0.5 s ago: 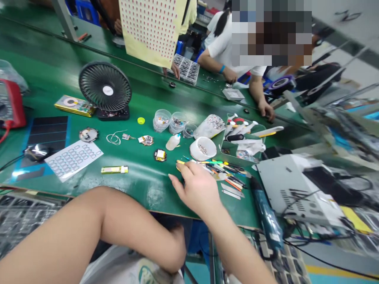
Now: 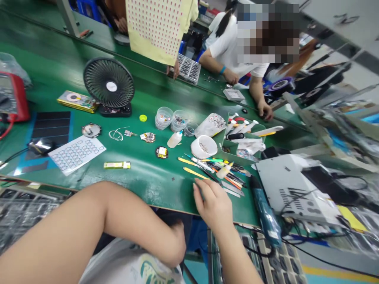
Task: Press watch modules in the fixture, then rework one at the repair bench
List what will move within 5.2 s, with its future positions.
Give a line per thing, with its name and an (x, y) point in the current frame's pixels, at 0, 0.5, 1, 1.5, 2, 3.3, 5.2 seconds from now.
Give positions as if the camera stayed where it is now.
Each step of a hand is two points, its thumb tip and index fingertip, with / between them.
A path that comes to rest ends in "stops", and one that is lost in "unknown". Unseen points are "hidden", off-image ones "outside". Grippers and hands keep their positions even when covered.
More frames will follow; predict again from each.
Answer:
small yellow-tipped glue bottle: (223, 171) (228, 182) (231, 190) (189, 148) stops
black tweezers: (201, 183) (207, 176) (207, 177) (206, 178) (205, 179) (230, 150) hidden
right hand: (196, 184)/(194, 178) (210, 183)/(209, 179) (232, 183)/(234, 185) (188, 152)/(183, 143) (203, 185)/(200, 179) (249, 156)/(240, 152) (168, 166)/(165, 172)

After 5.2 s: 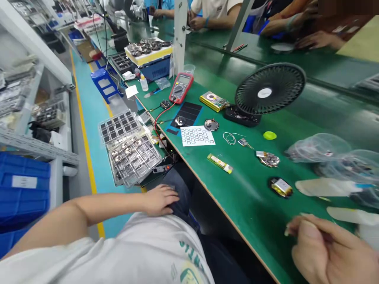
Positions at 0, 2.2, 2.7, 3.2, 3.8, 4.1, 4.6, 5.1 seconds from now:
tiny dark square piece: hidden (285, 244) (285, 244) (285, 244) (285, 244) (290, 252) (320, 253) (286, 206)
right hand: (298, 222)/(280, 222) outside unknown

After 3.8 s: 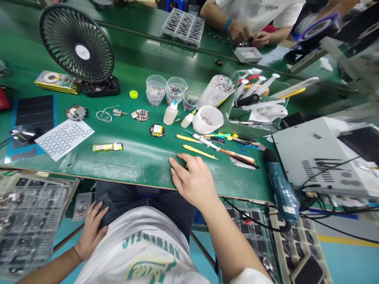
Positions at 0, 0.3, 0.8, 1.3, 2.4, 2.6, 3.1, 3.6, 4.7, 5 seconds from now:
round black watch case: (76, 113) (76, 113) (76, 113) (76, 113) (76, 113) (76, 113) (76, 113) (79, 111) (143, 171) (143, 173)
yellow-green lighter: (108, 147) (108, 147) (108, 147) (108, 147) (108, 147) (114, 146) (157, 151) (168, 143) (172, 143) (172, 143)
tiny dark square piece: (172, 159) (173, 162) (175, 152) (152, 140) hidden hidden hidden hidden hidden hidden
left hand: (104, 224)/(106, 208) (103, 225)/(106, 208) (104, 224)/(106, 208) (106, 222)/(108, 206) (103, 163)/(112, 153) (110, 148)/(118, 145) (151, 155)/(149, 152) (80, 114)/(60, 94) (156, 194)/(147, 152) (155, 198)/(148, 155)
right hand: (173, 168)/(170, 158) (175, 169)/(172, 164) (178, 150)/(178, 148) (150, 142)/(148, 139) (147, 160)/(146, 152) (148, 161)/(147, 153) (162, 151)/(157, 147) (166, 144)/(163, 138) (144, 165)/(142, 171) (144, 165)/(146, 173)

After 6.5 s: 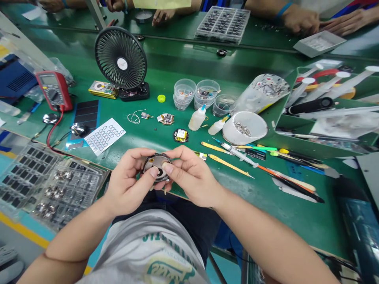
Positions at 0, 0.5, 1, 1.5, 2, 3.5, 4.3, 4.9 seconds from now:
round black watch case: (157, 167) (157, 170) (156, 160) (150, 163) (150, 164) (157, 157) stops
left hand: (156, 168)/(154, 154) (156, 169)/(160, 155) (165, 175)/(156, 140) (161, 171)/(159, 144) (163, 172)/(158, 145) (167, 174)/(160, 174) (166, 173)/(165, 181) (164, 173)/(166, 182)
right hand: (163, 166)/(160, 156) (163, 166)/(160, 157) (164, 159)/(160, 150) (163, 166)/(163, 160) (162, 167)/(162, 160) (165, 160)/(169, 158) stops

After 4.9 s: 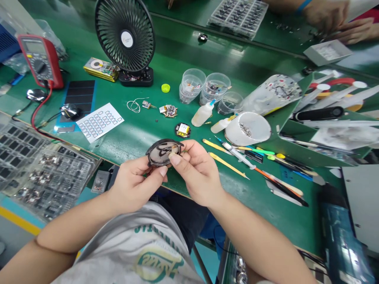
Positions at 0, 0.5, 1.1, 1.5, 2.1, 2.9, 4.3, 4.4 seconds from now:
round black watch case: (164, 152) (167, 147) (167, 146) (169, 146) (168, 147) (168, 146) (171, 143) (171, 143)
left hand: (165, 168)/(166, 177) (168, 162)/(170, 168) (168, 160)/(169, 167) (168, 160)/(170, 167) (167, 160)/(169, 169) (166, 160)/(167, 170) (167, 161)/(170, 170) (167, 161)/(170, 169)
right hand: (171, 156)/(175, 154) (173, 152)/(176, 151) (173, 151)/(176, 149) (175, 150)/(179, 150) (173, 151)/(178, 151) (174, 150)/(178, 150) (176, 146)/(178, 147) (176, 146)/(178, 147)

